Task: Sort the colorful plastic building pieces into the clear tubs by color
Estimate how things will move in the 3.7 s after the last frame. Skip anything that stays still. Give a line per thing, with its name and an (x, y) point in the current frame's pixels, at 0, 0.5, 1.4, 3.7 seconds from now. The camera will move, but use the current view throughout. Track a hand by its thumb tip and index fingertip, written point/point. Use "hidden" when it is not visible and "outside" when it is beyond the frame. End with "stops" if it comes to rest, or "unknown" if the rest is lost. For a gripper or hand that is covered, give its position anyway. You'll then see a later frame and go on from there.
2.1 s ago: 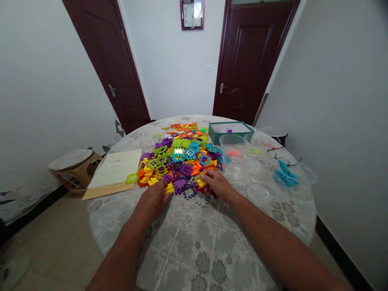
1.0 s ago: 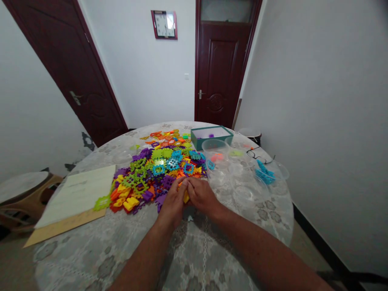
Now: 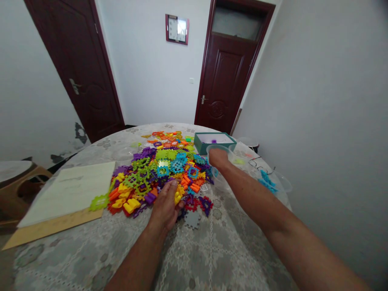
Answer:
clear plastic tub: (219, 157) (219, 144) (227, 139) (219, 157)
handful of yellow building pieces: (179, 195) (179, 194) (180, 194) (189, 197)
orange building piece: (219, 157) (216, 154) (241, 175) (241, 175)
left hand: (178, 180)/(180, 182) (180, 181)/(181, 182) (181, 181)/(183, 182) (186, 183)/(190, 186)
right hand: (209, 162)/(211, 157) (226, 147)/(225, 149) (235, 147)/(233, 147) (226, 164)/(223, 163)

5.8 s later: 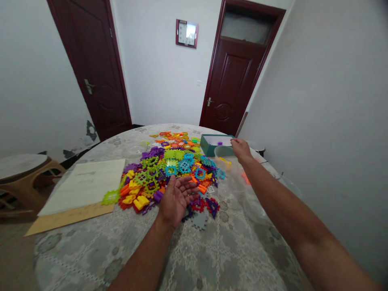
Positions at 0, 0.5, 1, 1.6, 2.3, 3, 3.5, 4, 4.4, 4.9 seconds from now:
handful of orange building pieces: hidden (198, 186) (198, 186) (198, 186) (197, 186) (201, 189) (204, 194) (211, 190) (212, 191) (209, 189)
left hand: (174, 175)/(191, 179) (169, 174)/(181, 179) (190, 194)/(194, 188) (189, 193)/(192, 189) (193, 192)/(193, 191) (197, 196)/(197, 184) (201, 201)/(203, 182) (193, 195)/(198, 187) (194, 184)/(196, 182) (194, 185)/(197, 184)
right hand: (233, 142)/(229, 141) (215, 189)/(208, 185) (204, 195)/(201, 191) (203, 194)/(201, 191) (202, 194)/(201, 192) (208, 191)/(202, 187) (205, 198)/(201, 189) (210, 193)/(209, 188) (211, 192)/(208, 185) (211, 187)/(208, 184)

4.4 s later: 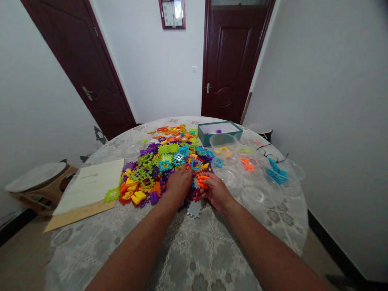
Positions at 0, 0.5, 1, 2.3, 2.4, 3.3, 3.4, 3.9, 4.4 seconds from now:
handful of orange building pieces: (203, 181) (201, 179) (194, 181) (193, 187) (193, 188) (244, 163) stops
bunch of purple gear pieces: hidden hidden hidden hidden hidden (175, 179) (175, 179) (175, 179) (185, 186)
left hand: (187, 176)/(190, 173) (188, 177)/(191, 175) (182, 179)/(184, 177) (187, 186)/(189, 175) (186, 186)/(189, 175) (167, 176)/(165, 167) (168, 177)/(166, 167) (172, 183)/(172, 172) (180, 188)/(181, 178)
right hand: (201, 182)/(200, 176) (202, 177)/(200, 174) (198, 181)/(197, 178) (190, 188)/(189, 183) (190, 188)/(189, 183) unknown

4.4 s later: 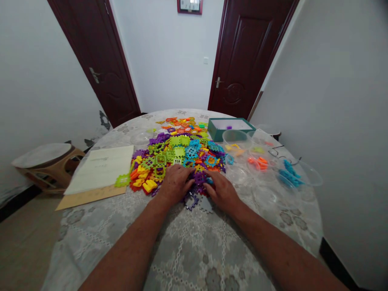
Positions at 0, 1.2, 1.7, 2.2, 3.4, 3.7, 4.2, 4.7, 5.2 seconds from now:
bunch of purple gear pieces: (200, 179) (205, 181) (206, 181) (213, 182) (212, 187) (212, 187) (214, 184) (206, 187) (216, 180)
left hand: (193, 181)/(194, 170) (196, 183)/(198, 175) (200, 182)/(200, 179) (181, 179)/(182, 173) (175, 180)/(178, 183) (177, 176)/(181, 176) (187, 175)/(189, 177) (195, 184)/(197, 183) (180, 188)/(180, 179)
right hand: (205, 185)/(203, 172) (216, 182)/(212, 180) (214, 183)/(209, 177) (213, 182)/(213, 172) (211, 188)/(208, 184) (212, 187)/(210, 180) (210, 184)/(209, 178) (204, 192)/(200, 180) (217, 180)/(214, 174)

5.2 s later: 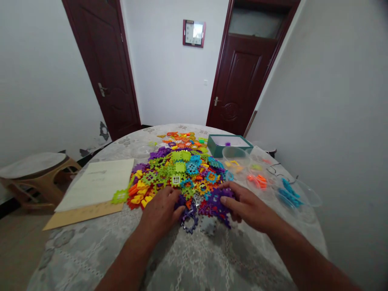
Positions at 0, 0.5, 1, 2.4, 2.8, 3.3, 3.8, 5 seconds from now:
bunch of purple gear pieces: (221, 199) (226, 141) hidden hidden hidden hidden hidden hidden
bunch of purple gear pieces: hidden hidden hidden hidden (200, 201) (192, 209) (204, 202) (198, 205)
left hand: (181, 205)/(181, 196) (179, 206)/(182, 201) (177, 201)/(182, 191) (178, 207)/(185, 200) (175, 193)/(179, 184) (189, 201)/(191, 189) (180, 199)/(185, 191) (194, 199)/(192, 201)
right hand: (221, 198)/(217, 192) (223, 139)/(225, 137) (225, 134)/(228, 127) unknown

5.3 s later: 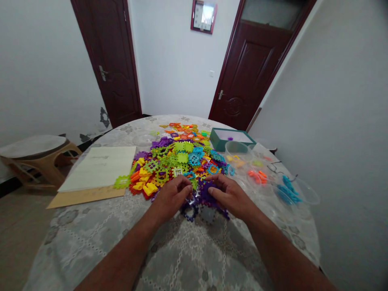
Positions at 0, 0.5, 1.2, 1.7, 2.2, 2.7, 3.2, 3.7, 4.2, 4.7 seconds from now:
bunch of purple gear pieces: (207, 192) (229, 135) hidden hidden hidden hidden hidden hidden hidden hidden
lime green gear piece: hidden (189, 184) (189, 184) (189, 184) (188, 189) (176, 180) (178, 182) (180, 181) (177, 177) hidden
purple square gear piece: hidden hidden hidden hidden hidden (194, 200) (197, 181) (188, 193) (197, 195) (205, 197)
left hand: (192, 187)/(192, 191) (181, 182)/(182, 185) (175, 179)/(176, 181) (176, 186)/(181, 184) (184, 191)/(188, 186) (173, 179)/(175, 176) (177, 182)/(181, 174) (181, 192)/(184, 173) (176, 187)/(180, 169) (177, 191)/(183, 171)
right hand: (208, 189)/(205, 182) (230, 135)/(229, 132) (211, 154)/(208, 151) (198, 191)/(190, 188) (196, 187)/(192, 187) (192, 204)/(192, 198) (203, 178)/(203, 190) (193, 188)/(194, 200) (205, 185)/(202, 184) (205, 202)/(201, 199)

